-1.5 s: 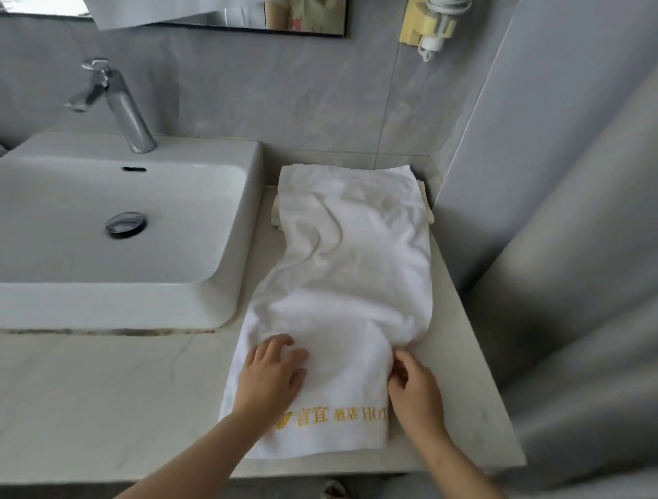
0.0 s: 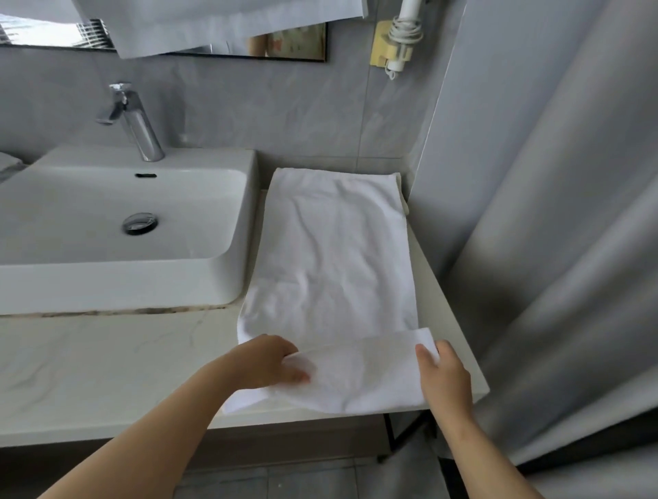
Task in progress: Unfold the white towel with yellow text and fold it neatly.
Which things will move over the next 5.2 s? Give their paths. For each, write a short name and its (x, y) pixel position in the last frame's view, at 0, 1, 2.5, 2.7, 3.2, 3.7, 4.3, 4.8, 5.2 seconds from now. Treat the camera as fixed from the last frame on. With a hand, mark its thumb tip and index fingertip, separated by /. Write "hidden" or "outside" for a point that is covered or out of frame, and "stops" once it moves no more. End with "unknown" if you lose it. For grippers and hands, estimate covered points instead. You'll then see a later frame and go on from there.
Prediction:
white towel with yellow text: (334, 288) (334, 296) (338, 332) (342, 330) (348, 303) (344, 301) (337, 302) (340, 259) (335, 219)
left hand: (309, 375)/(293, 376) (258, 365)/(255, 365) (267, 335)/(264, 342) (266, 288)/(269, 290) (269, 220)/(271, 220) (279, 215)/(281, 219) (292, 216)/(287, 218) (278, 171)/(265, 173) (259, 128)/(240, 128)
right hand: (422, 345)/(422, 359) (420, 374)/(418, 372) (423, 338)/(425, 341) (430, 302)/(428, 308) (429, 238)/(427, 249) (404, 218)/(403, 224) (385, 223)/(391, 229) (410, 178)/(409, 180) (427, 138)/(430, 142)

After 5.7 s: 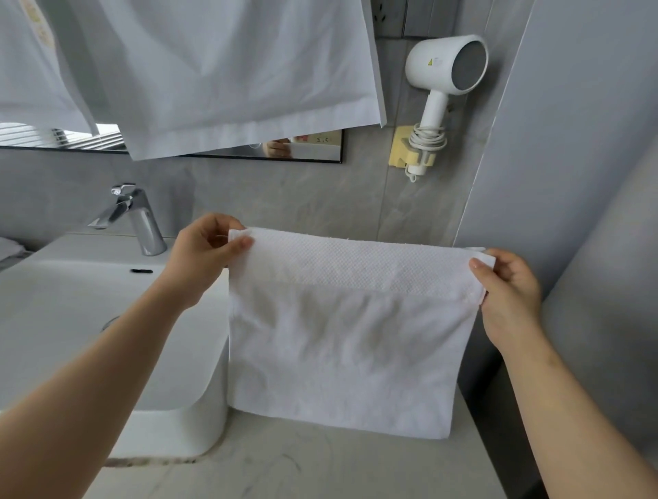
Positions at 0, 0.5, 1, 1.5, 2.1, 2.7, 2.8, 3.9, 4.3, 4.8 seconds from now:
white towel with yellow text: (350, 331) (365, 338) (354, 415) (352, 420) (351, 422) (351, 422) (351, 422) (353, 459) (353, 468) (355, 467)
left hand: (249, 237)/(241, 232) (248, 244)/(251, 240) (266, 317)/(270, 312) (264, 316)/(273, 306) (313, 444)/(302, 393) (268, 469)/(261, 434) (264, 481)/(251, 465) (309, 386)/(308, 354) (303, 358)/(297, 338) (292, 342)/(287, 342)
right hand: (470, 261)/(483, 249) (492, 250)/(492, 255) (448, 329)/(443, 323) (436, 329)/(431, 316) (350, 442)/(355, 431) (433, 487)/(451, 451) (439, 497)/(460, 465) (410, 391)/(412, 364) (404, 359)/(408, 346) (413, 353)/(415, 351)

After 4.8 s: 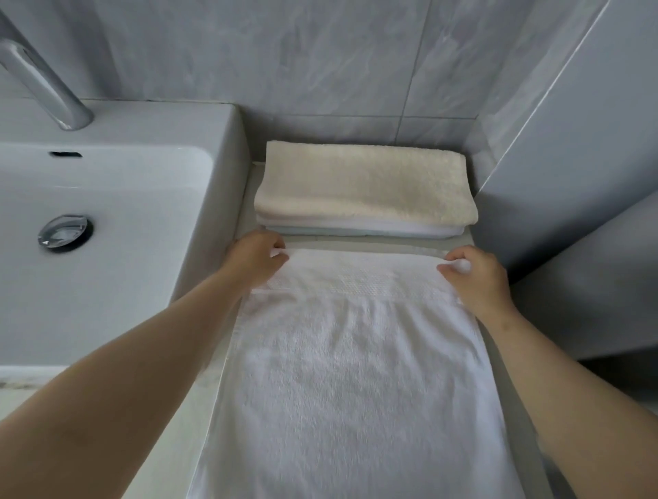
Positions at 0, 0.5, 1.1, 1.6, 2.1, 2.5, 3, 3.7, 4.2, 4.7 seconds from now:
white towel with yellow text: (360, 370) (363, 358) (361, 358) (363, 351) (366, 345) (363, 284) (381, 288) (353, 318) (382, 241) (380, 360)
left hand: (284, 249)/(279, 248) (279, 234)/(273, 237) (281, 236)/(280, 238) (280, 235)/(277, 237) (273, 216)/(270, 219) (204, 138)/(202, 143) (132, 61)/(98, 76) (125, 120)/(103, 84) outside (159, 237)/(145, 248)
right hand: (441, 265)/(444, 262) (440, 242)/(449, 249) (431, 253)/(437, 254) (430, 238)/(438, 241) (464, 222)/(470, 230) (560, 164)/(587, 183) outside (601, 155)/outside outside (645, 238)/outside

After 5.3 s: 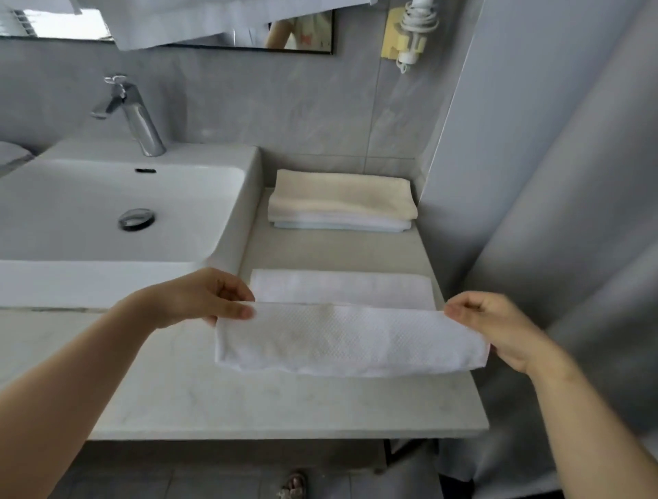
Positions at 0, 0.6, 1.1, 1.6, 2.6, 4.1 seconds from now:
white towel with yellow text: (350, 327) (352, 338) (343, 316) stops
left hand: (252, 320)/(256, 315) (254, 305)/(259, 306) (266, 265)/(271, 267) (271, 270)/(274, 272) (319, 284)/(326, 276) (282, 301)/(245, 289)
right hand: (440, 308)/(440, 312) (436, 318)/(435, 316) (417, 275)/(420, 276) (412, 279)/(417, 281) (344, 286)/(344, 275) (405, 312)/(436, 302)

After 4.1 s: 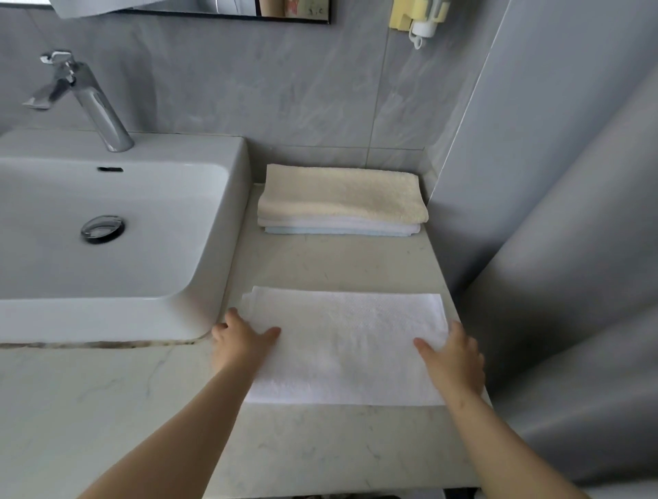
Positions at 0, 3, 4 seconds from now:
white towel with yellow text: (344, 347) (359, 247) (362, 348)
left hand: (275, 327)/(232, 311) (257, 243)/(263, 224) (294, 273)/(329, 274)
right hand: (417, 337)/(451, 324) (446, 239)/(439, 234) (382, 306)/(395, 256)

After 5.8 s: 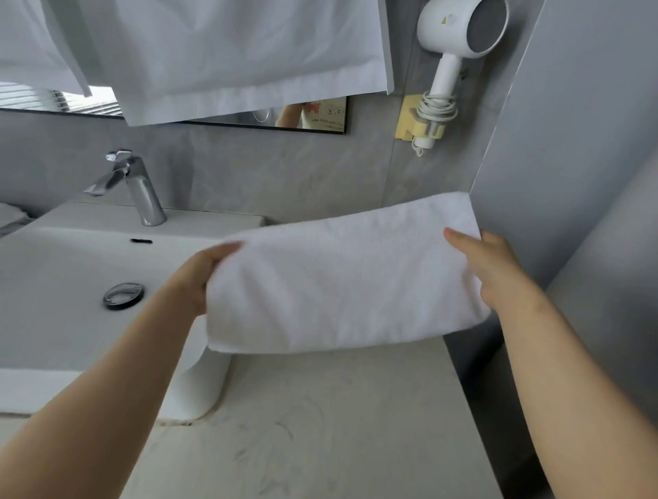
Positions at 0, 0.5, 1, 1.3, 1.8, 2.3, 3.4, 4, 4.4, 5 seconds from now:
white towel with yellow text: (350, 280) (375, 314) (388, 342) (380, 329) (355, 260) (355, 260) (356, 266) stops
left hand: (243, 247)/(256, 254) (277, 311)/(283, 308) (331, 355)/(309, 354) (318, 317)/(314, 322) (289, 227)/(284, 242) (296, 241)/(292, 250) (320, 246)/(317, 237) (315, 271)/(315, 259) (282, 270)/(280, 244) (23, 333)/(9, 303)
right hand: (444, 228)/(443, 226) (433, 258)/(439, 264) (436, 282)/(444, 291) (446, 285)/(448, 288) (435, 236)/(434, 249) (424, 232)/(426, 242) (373, 248)/(374, 242) (384, 275)/(391, 263) (321, 258)/(327, 236) (71, 292)/(78, 257)

